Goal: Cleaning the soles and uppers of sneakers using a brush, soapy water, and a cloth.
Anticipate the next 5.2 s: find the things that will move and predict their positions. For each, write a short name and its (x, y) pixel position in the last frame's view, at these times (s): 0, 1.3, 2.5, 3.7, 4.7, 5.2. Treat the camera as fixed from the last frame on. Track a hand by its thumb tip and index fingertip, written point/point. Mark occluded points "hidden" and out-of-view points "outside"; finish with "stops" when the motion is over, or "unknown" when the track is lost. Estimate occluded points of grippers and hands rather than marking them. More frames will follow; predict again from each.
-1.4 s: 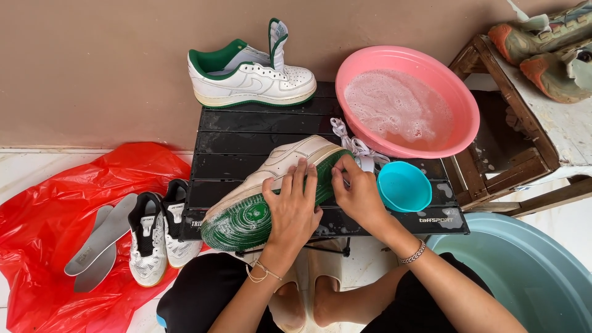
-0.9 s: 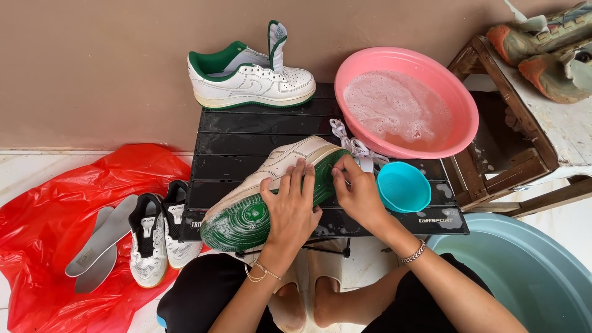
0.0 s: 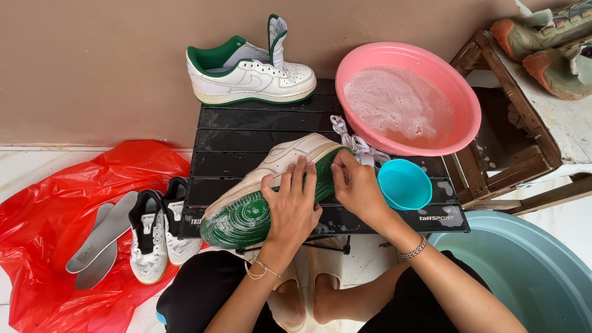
right hand: (336, 165)/(334, 172) (341, 159)/(336, 165) (340, 161)/(337, 166) (335, 155)/(334, 161) (337, 157)/(340, 165) (326, 174)/(328, 183)

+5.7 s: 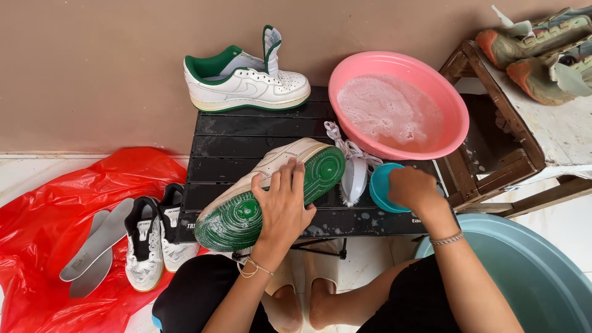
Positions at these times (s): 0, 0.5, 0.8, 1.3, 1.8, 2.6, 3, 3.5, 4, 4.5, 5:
white sneaker with green sole: (265, 196) (268, 198) (271, 197) (271, 186) stops
small turquoise bowl: (394, 188) (394, 188) (394, 188) (399, 187) (379, 175) (411, 185) (402, 183) stops
left hand: (307, 204)/(301, 165) (309, 208)/(312, 175) (307, 199)/(313, 177) (302, 189)/(316, 176) (308, 195)/(326, 177) (318, 192)/(327, 180) (306, 190)/(327, 170) (312, 190)/(327, 169) (316, 190)/(326, 171) stops
right hand: (398, 190)/(401, 193) (337, 176)/(324, 158) (376, 177)/(382, 172) (387, 207)/(382, 201) (368, 199)/(371, 204) (397, 199)/(400, 205) (382, 181)/(391, 178) (350, 170)/(343, 169) (354, 171)/(346, 173) stops

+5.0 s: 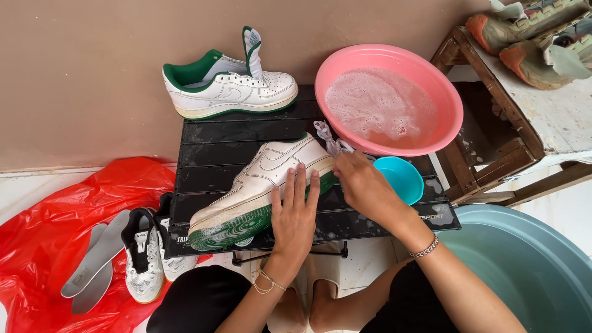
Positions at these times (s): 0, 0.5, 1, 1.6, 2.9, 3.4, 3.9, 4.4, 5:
right hand: (345, 174)/(336, 177) (343, 174)/(337, 177) (344, 172)/(338, 174) (344, 177)/(342, 173) (334, 178)/(333, 177) (328, 179)/(323, 182) stops

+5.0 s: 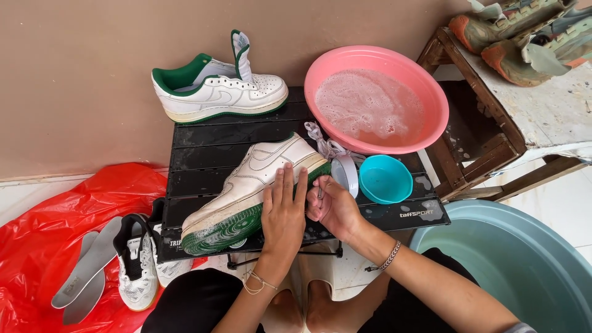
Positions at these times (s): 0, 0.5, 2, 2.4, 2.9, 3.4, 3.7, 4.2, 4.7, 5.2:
thin metal pick: (320, 192) (348, 168) hidden hidden hidden (344, 179) (350, 171) (344, 179) (347, 173) (347, 172)
left hand: (298, 192)/(305, 170) (285, 202)/(279, 153) (284, 212)/(291, 165) (285, 214)/(292, 169) (288, 214)/(293, 169) stops
right hand: (322, 179)/(317, 182) (333, 166)/(330, 164) (332, 170)/(334, 178) (331, 168)/(328, 176) (389, 183)/(388, 186) (338, 177)/(331, 178) (341, 172)/(339, 175) (333, 176)/(331, 181) (333, 169)/(334, 179) (333, 175)/(330, 182)

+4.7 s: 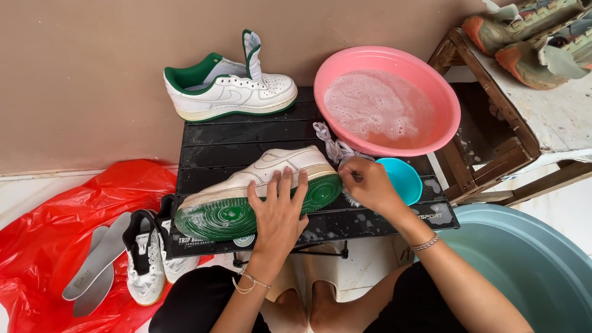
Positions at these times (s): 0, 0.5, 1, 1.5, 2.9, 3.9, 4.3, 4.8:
left hand: (300, 213)/(304, 173) (299, 214)/(303, 172) (300, 213)/(302, 173) (300, 213)/(302, 173) (300, 211)/(298, 168) (301, 211)/(298, 167) (300, 210)/(294, 166) (302, 214)/(300, 169)
right hand: (341, 172)/(341, 181) (341, 178)/(338, 185) (337, 170)/(338, 183) (337, 163)/(333, 174) (336, 175)/(338, 185) (333, 174)/(341, 184) (390, 184)/(394, 187) (346, 181)/(343, 179)

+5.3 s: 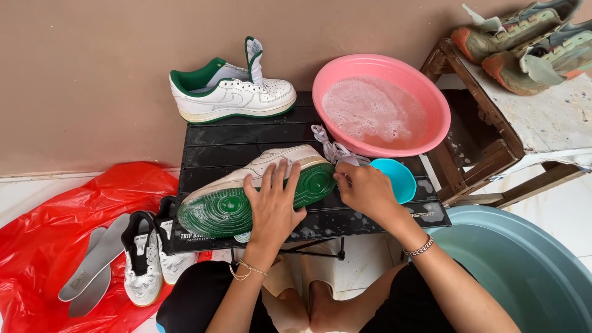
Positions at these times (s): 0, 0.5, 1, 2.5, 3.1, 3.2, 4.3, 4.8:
white sneaker with green sole: (255, 193) (254, 192) (254, 192) (253, 192) (253, 192) (254, 192) (267, 184) (274, 183)
left hand: (299, 209)/(298, 164) (299, 207)/(295, 162) (298, 206)/(295, 161) (298, 205)/(293, 161) (298, 206)/(293, 161) (298, 205)/(294, 161) (309, 191)/(302, 154) (260, 209)/(229, 167)
right hand: (342, 177)/(341, 184) (343, 176)/(343, 184) (339, 175)/(337, 180) (340, 171)/(339, 178) (337, 174)/(337, 175) (336, 175)/(336, 178) (340, 195)/(343, 196) (383, 197)/(379, 193)

